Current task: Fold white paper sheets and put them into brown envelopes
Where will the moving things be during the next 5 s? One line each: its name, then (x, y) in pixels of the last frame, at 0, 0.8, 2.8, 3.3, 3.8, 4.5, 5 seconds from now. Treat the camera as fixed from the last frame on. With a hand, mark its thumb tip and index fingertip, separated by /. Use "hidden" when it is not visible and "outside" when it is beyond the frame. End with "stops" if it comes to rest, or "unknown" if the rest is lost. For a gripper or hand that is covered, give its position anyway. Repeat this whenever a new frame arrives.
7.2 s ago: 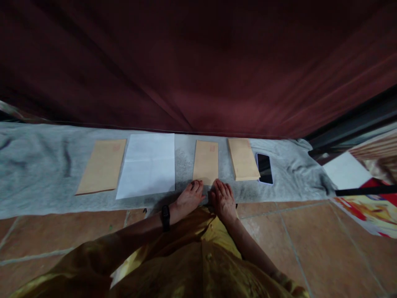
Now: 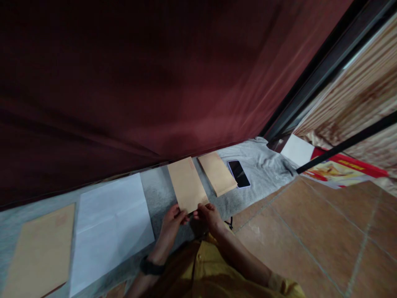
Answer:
brown envelope: (187, 185) (191, 180) hidden (217, 173) stops
left hand: (189, 211)/(187, 208) (194, 208)/(192, 203) (191, 213)/(190, 212) (191, 213)/(190, 212) (195, 204)/(194, 202) (216, 184)/(214, 179) (217, 190)/(214, 181)

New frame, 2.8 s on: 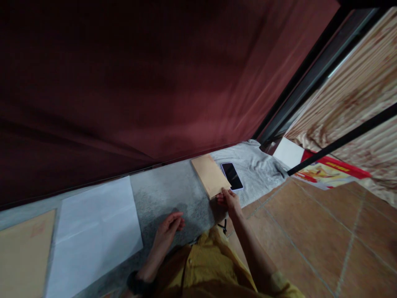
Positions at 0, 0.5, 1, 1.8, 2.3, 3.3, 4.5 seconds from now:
white paper sheet: (95, 234) (95, 234) (95, 234) (95, 234) (95, 234) (95, 234) (78, 245)
left hand: (182, 217)/(182, 216) (183, 218)/(183, 216) (187, 208)/(187, 206) (210, 187)/(208, 182) (210, 193)/(208, 184) (180, 221)/(180, 206) (128, 248)/(134, 227)

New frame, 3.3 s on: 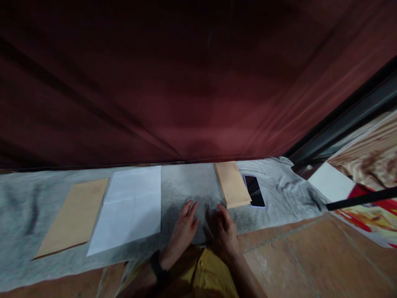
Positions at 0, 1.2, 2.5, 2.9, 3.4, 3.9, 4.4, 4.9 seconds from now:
white paper sheet: (128, 206) (121, 209) (182, 200) (182, 206) (185, 202) (186, 200) (189, 203) (187, 210)
left hand: (194, 218)/(197, 205) (148, 226)/(156, 210) (163, 213)/(159, 203) (164, 217)/(163, 203) (176, 220)/(178, 206) (177, 238)/(189, 222) (168, 238)/(181, 229) (198, 210)/(204, 198)
right hand: (220, 218)/(217, 207) (208, 218)/(203, 207) unknown

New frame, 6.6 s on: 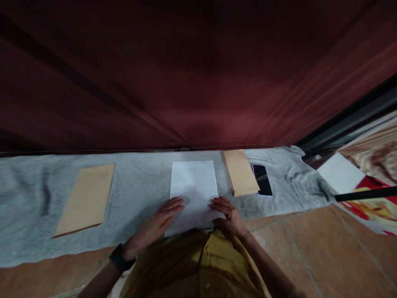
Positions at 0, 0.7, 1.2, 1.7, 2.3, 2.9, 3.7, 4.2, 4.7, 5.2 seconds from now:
white paper sheet: (194, 195) (194, 184) (194, 181) (194, 179) stops
left hand: (173, 215)/(186, 208) (174, 200)/(174, 202) (175, 189)/(174, 193) (175, 187)/(173, 191) (174, 186)/(171, 180) (172, 204)/(180, 191) (172, 205)/(179, 191) (174, 191)/(172, 184) (174, 189)/(172, 181) (175, 183)/(173, 178)
right hand: (213, 219)/(209, 208) (217, 199)/(214, 198) (215, 187)/(215, 191) (215, 184)/(216, 189) (214, 183)/(217, 186) (215, 184)/(218, 187) (215, 183)/(219, 187) (215, 183)/(218, 187) (217, 181)/(217, 187) (217, 185)/(216, 192)

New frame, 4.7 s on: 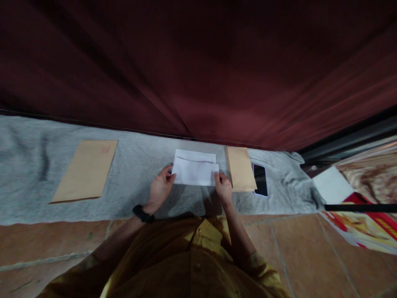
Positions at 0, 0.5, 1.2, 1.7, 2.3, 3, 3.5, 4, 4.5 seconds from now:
white paper sheet: (195, 168) (196, 166) (195, 166) (195, 166) (194, 166) (195, 166) (195, 166) (195, 165) (189, 174)
left hand: (174, 175)/(173, 168) (176, 169)/(174, 164) (176, 173)/(173, 165) (176, 172)/(174, 164) (176, 170)/(174, 163) (176, 170)/(175, 164) (176, 174)/(171, 167) (178, 173)/(176, 177) (170, 175)/(167, 176)
right hand: (217, 174)/(215, 180) (216, 178)/(214, 184) (214, 174)/(215, 181) (213, 174)/(216, 178) (213, 172)/(217, 177) (188, 183)/(191, 170) (188, 184)/(190, 171) (191, 182)/(194, 171) (212, 180)/(217, 171)

